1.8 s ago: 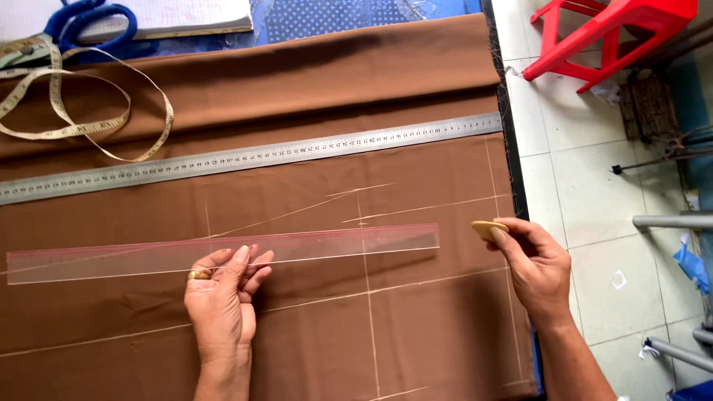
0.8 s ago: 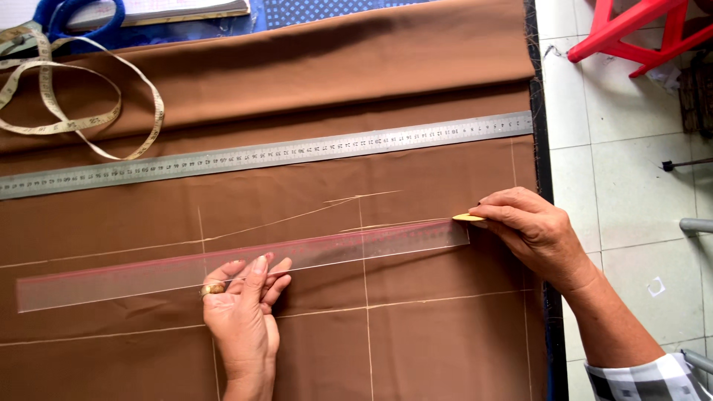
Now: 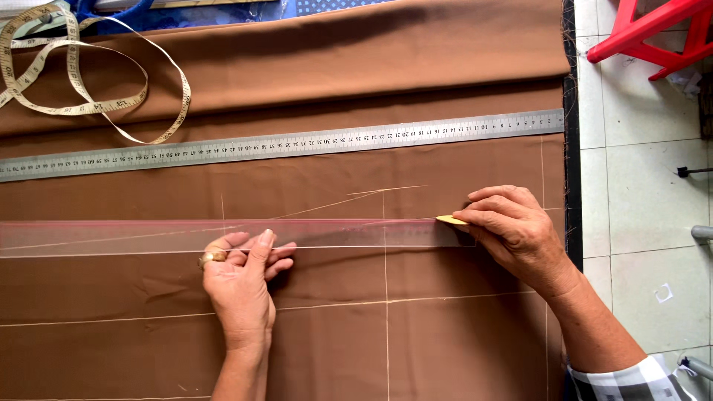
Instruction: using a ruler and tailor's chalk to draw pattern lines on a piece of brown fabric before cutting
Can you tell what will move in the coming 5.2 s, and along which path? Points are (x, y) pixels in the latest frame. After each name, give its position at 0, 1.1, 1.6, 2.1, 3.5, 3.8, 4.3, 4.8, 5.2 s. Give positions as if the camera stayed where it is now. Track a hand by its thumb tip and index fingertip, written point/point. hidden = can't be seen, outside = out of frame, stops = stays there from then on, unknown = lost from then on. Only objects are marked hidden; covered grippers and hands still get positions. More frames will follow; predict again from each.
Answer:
clear plastic ruler with pink edge: (228, 236) (221, 172) (230, 133) (262, 87) (225, 287) (353, 360) outside (384, 331) (318, 246)
yellow tailor's chalk: (451, 221) (413, 219) (400, 212) (396, 206) (414, 390) outside outside (550, 331) (503, 369)
left hand: (267, 234)/(245, 239) (256, 182)/(236, 182) (267, 149)/(246, 148) (289, 112)/(269, 105) (219, 323)/(223, 302) (373, 339)/(376, 324) outside (377, 324)/(363, 309) (357, 233)/(359, 213)
right hand: (462, 221)/(454, 215) (420, 222)/(417, 221) (408, 218)/(404, 214) (397, 212)/(398, 207) (417, 400)/(416, 395) outside outside (554, 332)/(533, 316) (512, 376)/(509, 371)

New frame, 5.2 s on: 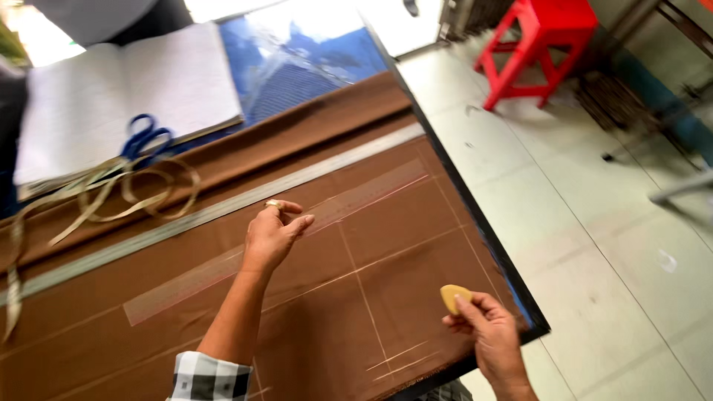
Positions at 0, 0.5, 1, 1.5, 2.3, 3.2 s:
clear plastic ruler with pink edge: (284, 236) (297, 220) (288, 218) (289, 194) (419, 187) (357, 215)
yellow tailor's chalk: (456, 299) (443, 267) (433, 179) (467, 197) (434, 175) (400, 209)
left hand: (305, 217)/(306, 210) (333, 201)/(314, 206) (333, 204)/(316, 207) (318, 180)/(310, 182) (418, 174)/(404, 171) (359, 202)/(343, 201)
right hand: (463, 300)/(462, 299) (445, 266)/(444, 269) (432, 180)/(435, 184) (463, 199)/(464, 202) (433, 175)/(435, 168) (404, 207)/(402, 199)

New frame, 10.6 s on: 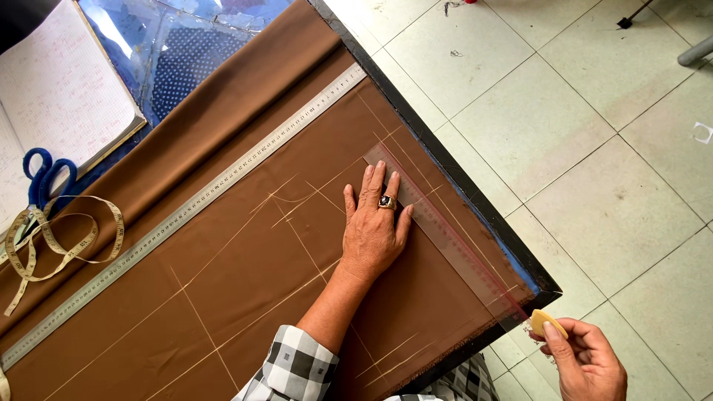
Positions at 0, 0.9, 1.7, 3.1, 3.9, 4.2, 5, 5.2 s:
clear plastic ruler with pink edge: (510, 309) (506, 298) (503, 289) (503, 295) (506, 299) (506, 296) (468, 283) (386, 272)
yellow tailor's chalk: (547, 325) (558, 324) (529, 288) (526, 252) (489, 260) (556, 294) (574, 309) (484, 253)
left hand: (409, 208)/(397, 175) (414, 210)/(400, 176) (465, 271)/(443, 245) (469, 275)/(451, 247) (473, 280)/(479, 270) (457, 279)/(480, 265) (417, 298)/(415, 290) (377, 294)/(363, 272)
right hand: (546, 324)/(550, 322) (562, 328)/(564, 324) (533, 282)/(522, 281) (532, 256)/(530, 246) (500, 254)/(491, 259) (563, 306)/(545, 293) (581, 308)/(579, 301) (498, 256)/(491, 249)

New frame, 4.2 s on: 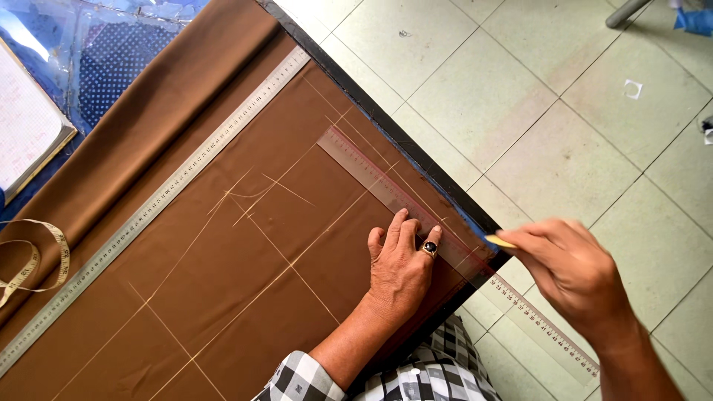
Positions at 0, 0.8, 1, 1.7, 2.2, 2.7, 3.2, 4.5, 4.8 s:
clear plastic ruler with pink edge: (462, 254) (426, 247) (348, 248) (259, 280) (229, 255) (201, 261) (201, 264) (179, 278) (169, 277)
yellow tailor's chalk: (500, 242) (522, 256) (437, 216) (355, 112) (334, 121) (329, 127) (306, 146) (255, 190) (253, 193)
left hand: (417, 245)/(436, 229) (377, 267)/(375, 260) (340, 271)/(326, 253) (261, 284)/(248, 297) (230, 253)/(220, 267) (221, 242)/(212, 258) (222, 241)/(215, 259) (212, 251)/(209, 266) (196, 253)/(193, 268)
right hand: (508, 252)/(492, 243) (527, 253)/(526, 248) (449, 217)/(443, 212) (364, 108)/(354, 100) (340, 112)/(332, 114) (335, 118)/(331, 120) (311, 138)/(308, 140) (263, 181)/(262, 183) (260, 187)/(258, 190)

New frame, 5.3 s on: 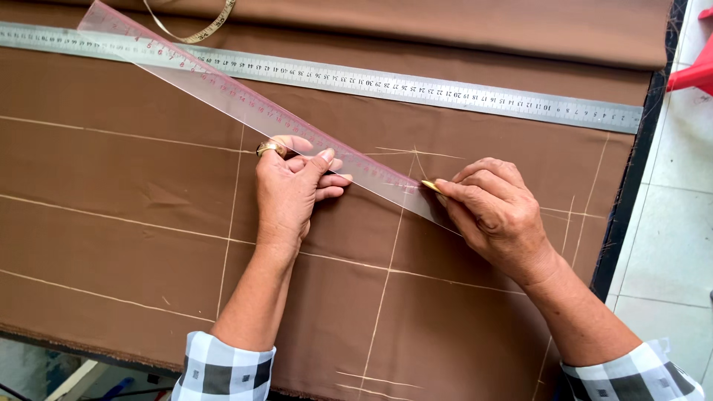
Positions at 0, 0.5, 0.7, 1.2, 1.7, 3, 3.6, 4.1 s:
clear plastic ruler with pink edge: (284, 128) (308, 81) (330, 73) (362, 59) (274, 91) (346, 200) (327, 186) (317, 183)
yellow tailor's chalk: (432, 187) (430, 182) (429, 178) (426, 167) (575, 152) (583, 222) (547, 213) (510, 207)
left hand: (329, 148)/(307, 144) (339, 111)/(319, 104) (351, 100)/(332, 89) (376, 83)/(361, 67) (287, 109)/(280, 86) (353, 199)/(331, 197) (355, 191)/(328, 190) (350, 188)/(325, 189)
right hand: (446, 191)/(441, 190) (441, 187)/(438, 184) (437, 185)/(434, 181) (432, 176)/(433, 169) (574, 164)/(582, 158) (593, 223)/(595, 213) (561, 217)/(561, 211) (523, 210)/(518, 205)

